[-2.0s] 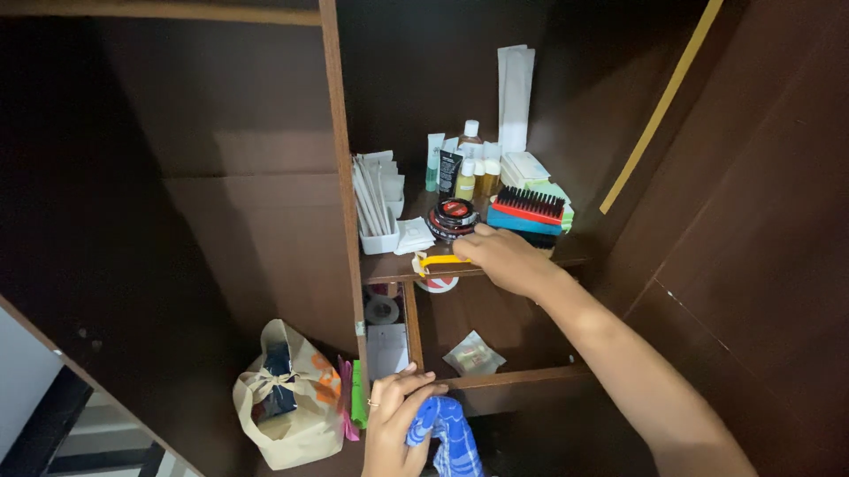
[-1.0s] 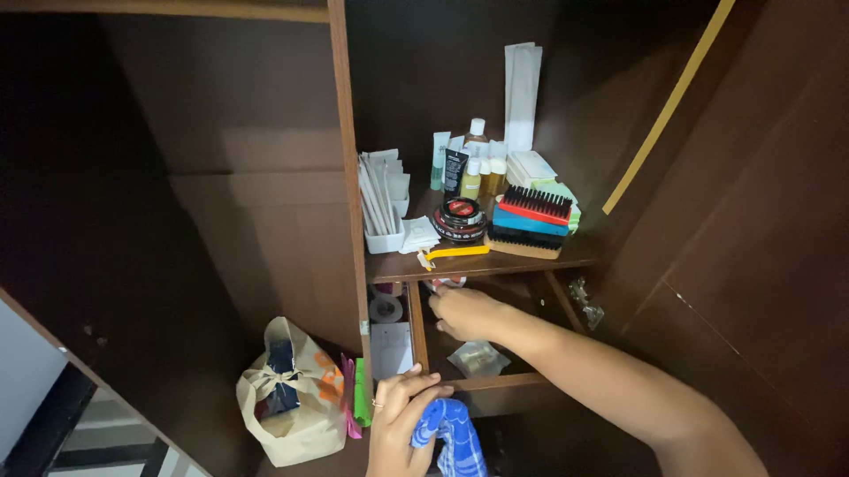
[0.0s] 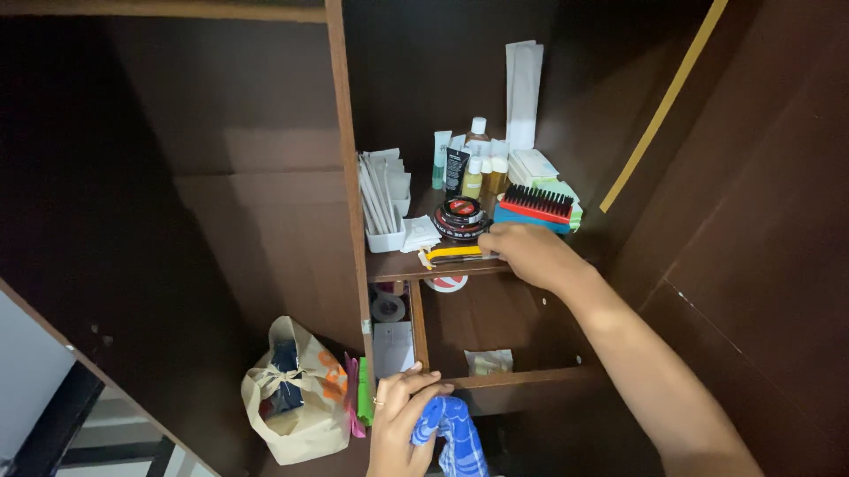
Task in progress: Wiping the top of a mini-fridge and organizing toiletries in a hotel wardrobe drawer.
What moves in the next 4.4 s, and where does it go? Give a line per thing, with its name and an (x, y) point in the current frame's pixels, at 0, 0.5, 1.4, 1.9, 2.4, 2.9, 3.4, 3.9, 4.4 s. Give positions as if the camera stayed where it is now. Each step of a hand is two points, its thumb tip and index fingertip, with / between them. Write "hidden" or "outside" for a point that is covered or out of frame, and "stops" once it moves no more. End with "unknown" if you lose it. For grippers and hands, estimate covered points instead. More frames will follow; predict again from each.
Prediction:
round red and white coaster: (447, 282) (447, 282) (438, 282) (438, 282) (443, 288) (451, 297) (370, 407) (360, 461) (402, 470)
blue checked cloth: (452, 432) (452, 430) (450, 430) (450, 430) (449, 428) (450, 428) (393, 458) outside hidden
brown wooden drawer: (504, 338) (504, 332) (496, 331) (493, 333) (489, 333) (493, 342) (508, 356) stops
left hand: (434, 417)/(442, 387) (435, 415)/(442, 385) (435, 417)/(445, 387) (435, 418)/(443, 387) (433, 413)/(441, 382) (431, 415)/(441, 383) (352, 441)/(343, 402) (310, 470)/(350, 408) outside/(405, 419)
right hand: (505, 253)/(494, 253) (494, 257)/(488, 246) (438, 306)/(438, 275) (432, 293)/(435, 279) (444, 289)/(443, 273) (477, 296)/(460, 292) (403, 419)/(372, 401) outside/(349, 451) outside/(373, 423)

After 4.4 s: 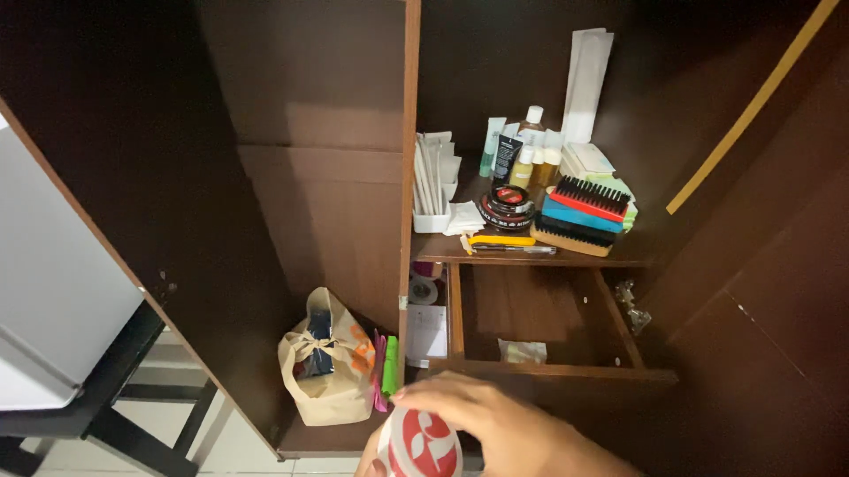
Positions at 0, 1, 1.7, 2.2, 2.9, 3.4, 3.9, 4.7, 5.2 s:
round red and white coaster: (424, 443) (521, 206) hidden hidden hidden hidden hidden hidden hidden
round red and white coaster: (393, 448) (393, 430) (490, 208) (520, 210) stops
small translucent packet: (523, 351) (523, 351) (523, 351) (523, 351) (534, 366) (552, 292) (534, 205) (465, 183) (453, 193)
blue checked cloth: hidden hidden (383, 454) (378, 451) (379, 446) (377, 447) (369, 447) (361, 443) (363, 450)
left hand: (369, 461)/(425, 405) (346, 445)/(397, 388) (342, 454)/(400, 398) (336, 448)/(397, 419) (338, 437)/(398, 420) (341, 439)/(396, 423) (327, 439)/(389, 425) (325, 439)/(379, 422) (319, 442)/(383, 430)
right hand: outside/(401, 396) (442, 297)/(439, 251) (477, 248)/(477, 191) (487, 342)/(492, 321) (526, 364)/(504, 356) (529, 289)/(535, 283) (533, 209)/(531, 193) (449, 183)/(458, 171) (446, 194)/(439, 194)

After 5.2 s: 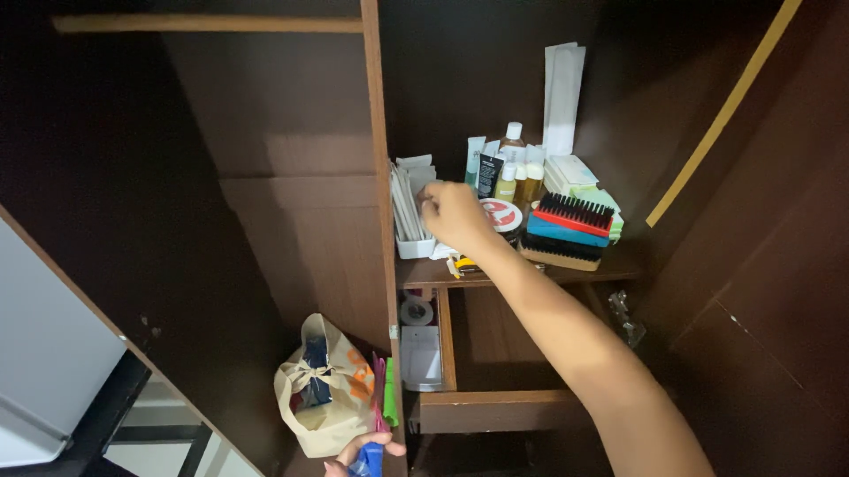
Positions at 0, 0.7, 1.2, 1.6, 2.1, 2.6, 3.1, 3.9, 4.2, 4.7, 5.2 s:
blue checked cloth: (366, 461) (404, 458) (567, 401) (493, 383) (596, 380) (592, 390) (527, 371) (545, 365) (495, 327) (486, 315) (480, 298)
brown wooden drawer: (507, 355) (507, 355) (507, 355) (524, 336) (509, 342) (504, 343) (511, 332) (503, 342) (505, 342) (505, 324) (516, 316)
left hand: (322, 457)/(385, 440) (371, 424)/(394, 401) (497, 396)/(481, 341) (471, 365)/(459, 370) (472, 386)/(456, 382) (473, 393)/(454, 382) (477, 401)/(452, 381) (480, 401)/(458, 378) (483, 400)/(458, 377) (514, 322)/(496, 313) (484, 308)/(462, 274)
right hand: (425, 202)/(420, 203) (493, 359)/(491, 340) (555, 415)/(567, 383) (449, 412)/(478, 379) (524, 391)/(559, 369) (543, 384)/(555, 366) (481, 402)/(510, 375) (546, 350)/(543, 322) (517, 326)/(527, 283) (571, 338)/(568, 334) (570, 336)/(575, 341)

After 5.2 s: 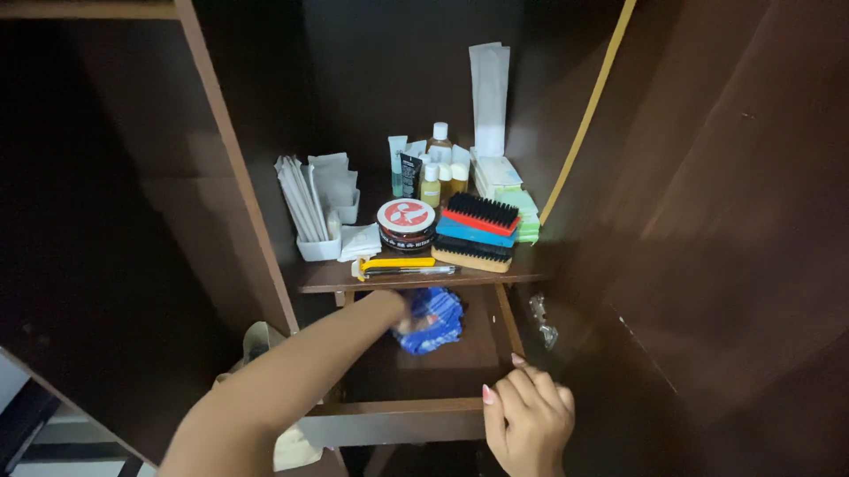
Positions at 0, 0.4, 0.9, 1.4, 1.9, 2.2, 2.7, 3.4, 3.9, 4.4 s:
blue checked cloth: (431, 321) (462, 338) (431, 329) (469, 329) (475, 355) (455, 331) (422, 327) (443, 327) (411, 420) (414, 395)
brown wooden drawer: (424, 363) (421, 359) (426, 364) (424, 364) (426, 365) (430, 363) (438, 348) (430, 344) (431, 343) (424, 339)
left hand: (432, 333)/(415, 294) (458, 359)/(462, 312) (406, 354)/(410, 332) (477, 347)/(476, 303) (446, 385)/(490, 367) (454, 359)/(461, 310) (411, 367)/(415, 320) (428, 335)/(433, 338) (419, 441)/(410, 380) (425, 432)/(433, 388)

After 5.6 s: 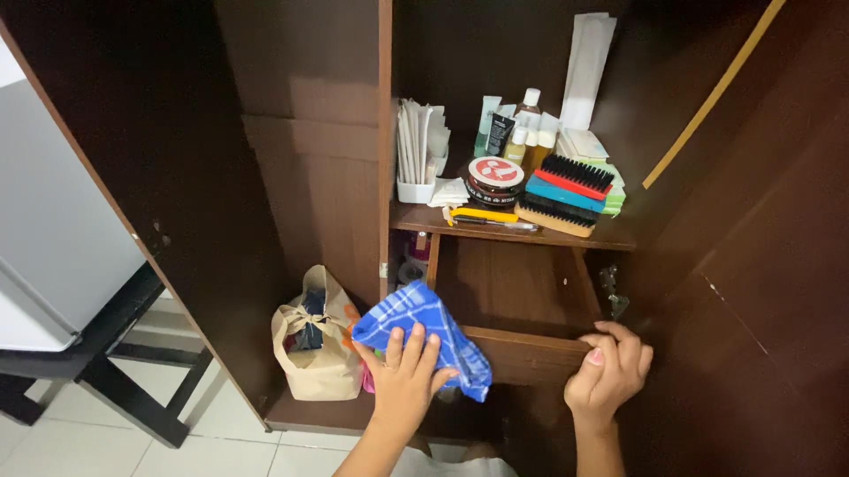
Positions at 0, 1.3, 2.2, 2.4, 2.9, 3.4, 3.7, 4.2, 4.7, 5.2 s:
blue checked cloth: (422, 334) (537, 365) (607, 310) (588, 304) (605, 301) (493, 342) (423, 325) (416, 274) (399, 288) (353, 318)
left hand: (460, 374)/(440, 337) (532, 384)/(516, 340) (620, 311)/(606, 290) (648, 332)/(598, 305) (627, 349)/(614, 335) (466, 381)/(509, 364) (429, 383)/(425, 327) (399, 292)/(415, 292) (372, 292)/(399, 287) (324, 323)/(356, 317)
right hand: (597, 347)/(582, 338) (618, 379)/(620, 354) (583, 430)/(565, 417) (585, 441)/(561, 431) (568, 446)/(546, 444) (624, 416)/(601, 412) (575, 336)/(567, 331) (550, 321)/(554, 333) stops

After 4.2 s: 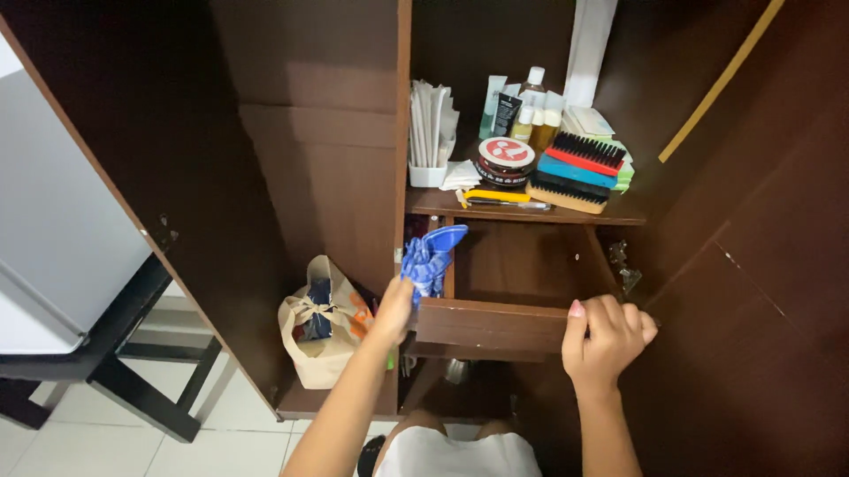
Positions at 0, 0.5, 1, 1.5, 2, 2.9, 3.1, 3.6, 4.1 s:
blue checked cloth: (428, 261) (414, 275) (371, 306) (444, 318) (495, 316) (490, 306) (566, 305) (460, 311) (581, 323)
left hand: (412, 279)/(428, 279) (388, 280)/(414, 274) (343, 311)/(373, 305) (494, 343)/(477, 281) (528, 325)/(523, 286) (510, 346)/(540, 307) (577, 331)/(620, 309) (475, 360)/(504, 307) (597, 349)/(564, 311)
right hand: (575, 302)/(579, 314) (578, 304)/(579, 313) (575, 304)/(576, 315) (600, 315)/(596, 305) (596, 317)/(595, 307) (612, 320)/(595, 295) (643, 326)/(626, 300) (647, 327)/(636, 300) (650, 333)/(641, 307)

